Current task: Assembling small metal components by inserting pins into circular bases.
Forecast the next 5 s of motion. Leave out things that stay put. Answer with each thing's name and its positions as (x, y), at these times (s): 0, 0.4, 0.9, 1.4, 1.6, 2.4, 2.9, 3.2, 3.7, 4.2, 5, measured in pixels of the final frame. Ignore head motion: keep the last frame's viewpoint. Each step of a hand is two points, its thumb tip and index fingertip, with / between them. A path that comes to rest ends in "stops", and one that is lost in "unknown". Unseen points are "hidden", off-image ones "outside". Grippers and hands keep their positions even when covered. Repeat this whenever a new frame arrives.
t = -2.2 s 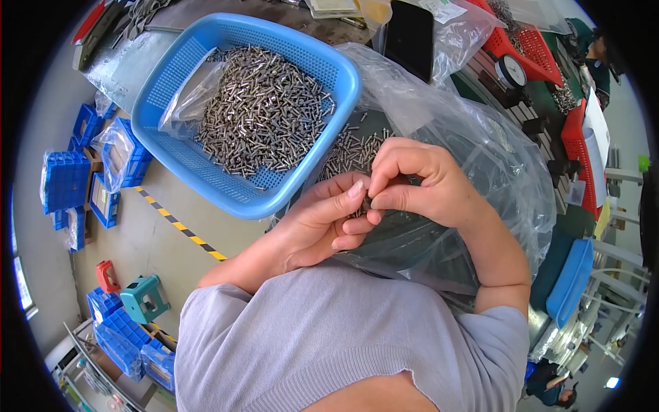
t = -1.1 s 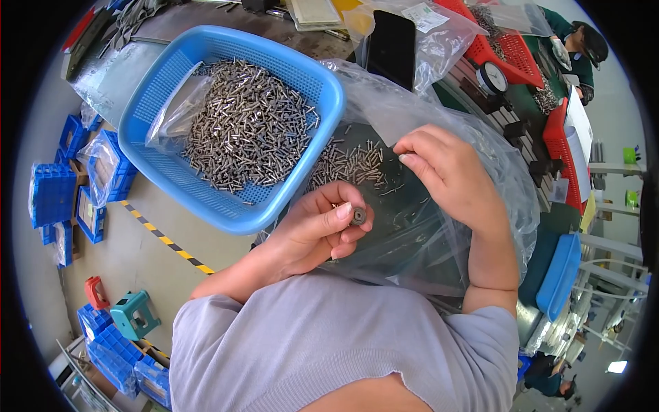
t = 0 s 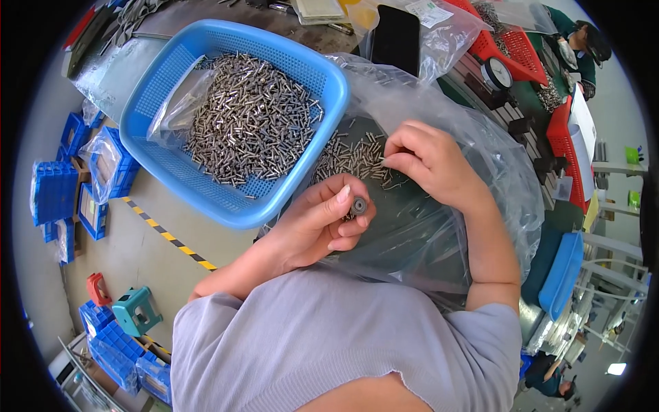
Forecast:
small metal pin: (382, 159) (367, 204) hidden hidden hidden hidden hidden hidden hidden hidden hidden
small metal pin: hidden hidden hidden hidden hidden hidden (374, 178) (363, 200) (364, 198) (365, 197) hidden
left hand: (343, 186)/(363, 198) (348, 187)/(363, 198) (350, 192)/(362, 204) (345, 189)/(365, 201) (345, 184)/(368, 197) (349, 206)/(364, 205) (344, 197)/(359, 197) (346, 194)/(361, 195) (341, 189)/(357, 195) (351, 187)/(367, 194) (343, 194)/(359, 193)
right hand: (392, 159)/(398, 154) (373, 202)/(383, 195) (369, 219)/(380, 205) (360, 219)/(367, 195) (364, 210)/(373, 189) (382, 183)/(386, 176) (388, 184)/(387, 177) (374, 195)/(375, 189) (372, 206)/(368, 193) (371, 203)/(373, 188) (390, 180)/(389, 171)

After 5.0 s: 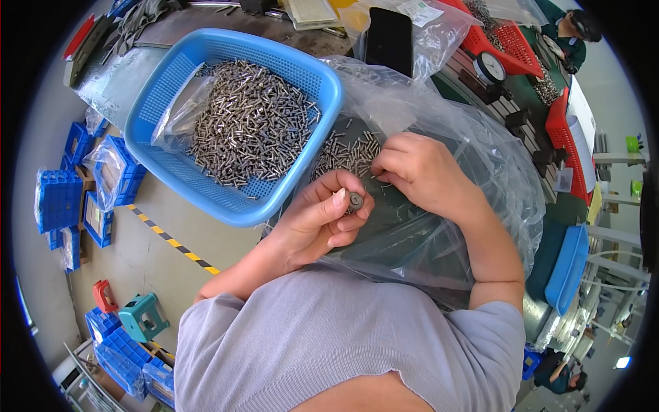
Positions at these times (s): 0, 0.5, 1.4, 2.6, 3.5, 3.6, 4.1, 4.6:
small bunch of metal pins: (349, 211) (351, 211) (353, 209) (352, 209) (343, 196) (344, 197) (340, 198) hidden
left hand: (340, 190)/(357, 190) (342, 184)/(360, 192) (345, 184)/(365, 190) (346, 189)/(362, 187) (356, 193)/(364, 196) (357, 193)/(364, 196) (352, 194)/(361, 199) (350, 191)/(363, 197)
right hand: (388, 177)/(386, 168) (373, 197)/(377, 191) (370, 203)/(376, 187) (405, 175)/(408, 172) (384, 203)/(385, 198) (384, 205)/(385, 198) (381, 207)/(382, 198) (379, 205)/(380, 192)

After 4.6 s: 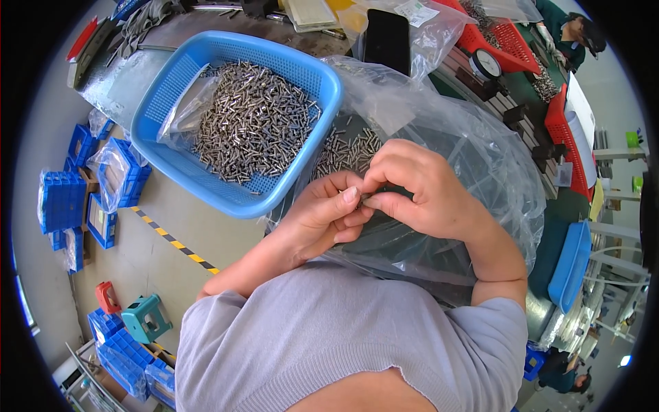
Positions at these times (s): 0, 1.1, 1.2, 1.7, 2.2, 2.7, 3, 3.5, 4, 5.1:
small bunch of metal pins: hidden (345, 190) (345, 190) (343, 188) (351, 203) stops
small metal pin: hidden hidden hidden hidden hidden (371, 176) (368, 193) (369, 178) (369, 164) hidden
right hand: (379, 198)/(379, 185) (413, 154)/(409, 147) (421, 146)/(418, 142) (400, 152)/(402, 149) (395, 156)/(396, 148) (388, 176)/(391, 168) (384, 194)/(386, 189) (371, 201)/(371, 183) (386, 168)/(381, 156) (374, 185)/(380, 183)

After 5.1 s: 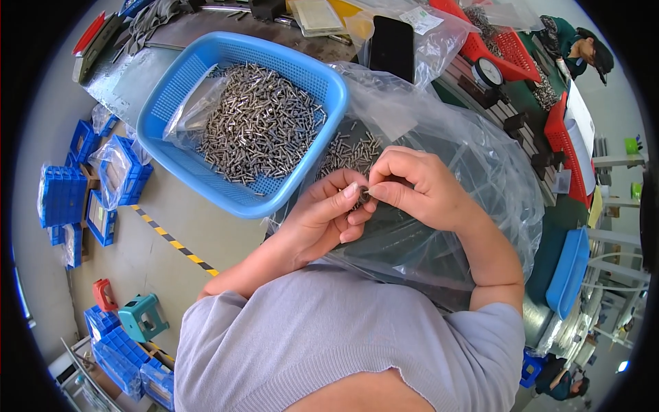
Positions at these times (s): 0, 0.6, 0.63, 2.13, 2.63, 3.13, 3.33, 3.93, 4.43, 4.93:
small bunch of metal pins: (357, 205) (357, 206) (358, 205) (343, 191) (343, 192) (345, 196) (346, 198) (350, 202) stops
small metal pin: hidden hidden hidden (371, 197) (369, 200) (369, 188) (369, 183) (369, 169) hidden hidden
right hand: (377, 188)/(383, 187) (372, 198)/(375, 182) (372, 197)/(375, 181) (385, 197)/(388, 194) (384, 200)/(387, 193) (377, 201)/(382, 195) (373, 200)/(376, 187) (388, 176)/(385, 169) (381, 173)/(384, 163) (372, 191)/(376, 182)

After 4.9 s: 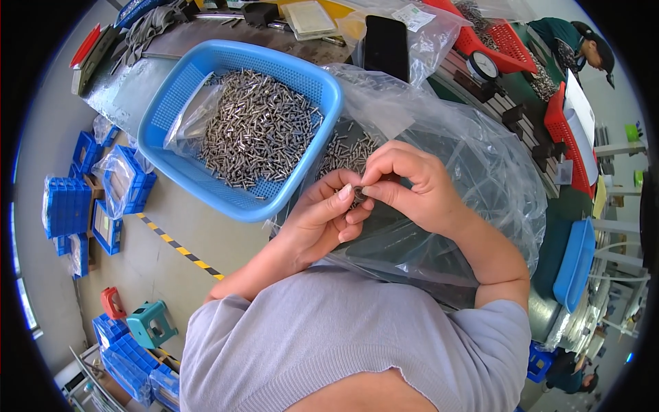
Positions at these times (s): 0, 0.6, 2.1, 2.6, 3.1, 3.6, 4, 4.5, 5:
small bunch of metal pins: (353, 204) (354, 204) (341, 196) (349, 204) (348, 204) (348, 204) (356, 205) (348, 204) (341, 202)
small metal pin: hidden hidden hidden hidden hidden (366, 181) (365, 195) (363, 182) (362, 170)
left hand: (346, 185)/(360, 183) (343, 187)/(358, 187) (338, 198)/(355, 189) (338, 181)/(358, 184) unknown
right hand: (371, 191)/(374, 182) (368, 193)/(369, 184) (377, 178)/(375, 167) (377, 171)/(375, 162) (380, 179)/(381, 170) (380, 182)/(383, 174) (374, 193)/(379, 190) (368, 203)/(370, 189) (377, 178)/(375, 173)

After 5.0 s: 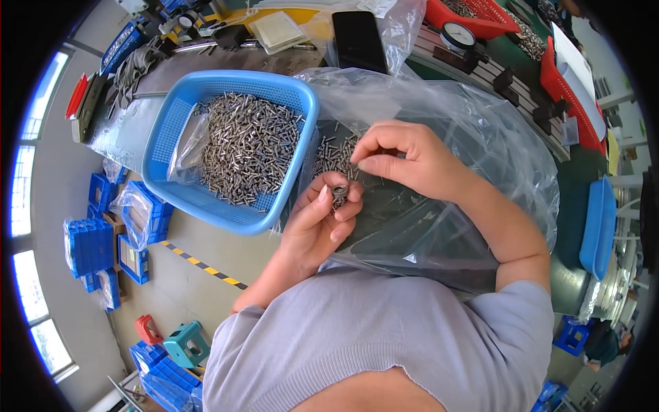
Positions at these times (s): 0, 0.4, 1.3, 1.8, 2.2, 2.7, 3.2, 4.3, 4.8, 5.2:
small round metal base: (340, 193) (333, 192) (349, 194) (351, 197) (352, 198) (353, 200) (350, 190) (341, 188) stops
small bunch of metal pins: (337, 203) (333, 202) (346, 205) (349, 206) (349, 205) (350, 204) (350, 202) (339, 201) stops
left hand: (321, 189)/(341, 180) (313, 188)/(334, 179) (332, 187)/(350, 185) (337, 190)/(353, 185) (339, 190)/(356, 186) (342, 189)/(357, 189) (337, 182)/(356, 183) (322, 183)/(347, 177) (325, 184)/(347, 176) (328, 184)/(347, 176)
right hand: (369, 173)/(367, 168) (365, 183)/(365, 174) (360, 187)/(358, 184) (359, 192)/(359, 186) (358, 195)/(359, 187) (362, 198)/(362, 189) (361, 187)/(362, 177) (378, 176)/(377, 165) (368, 181)/(368, 172) (368, 176)/(369, 169)

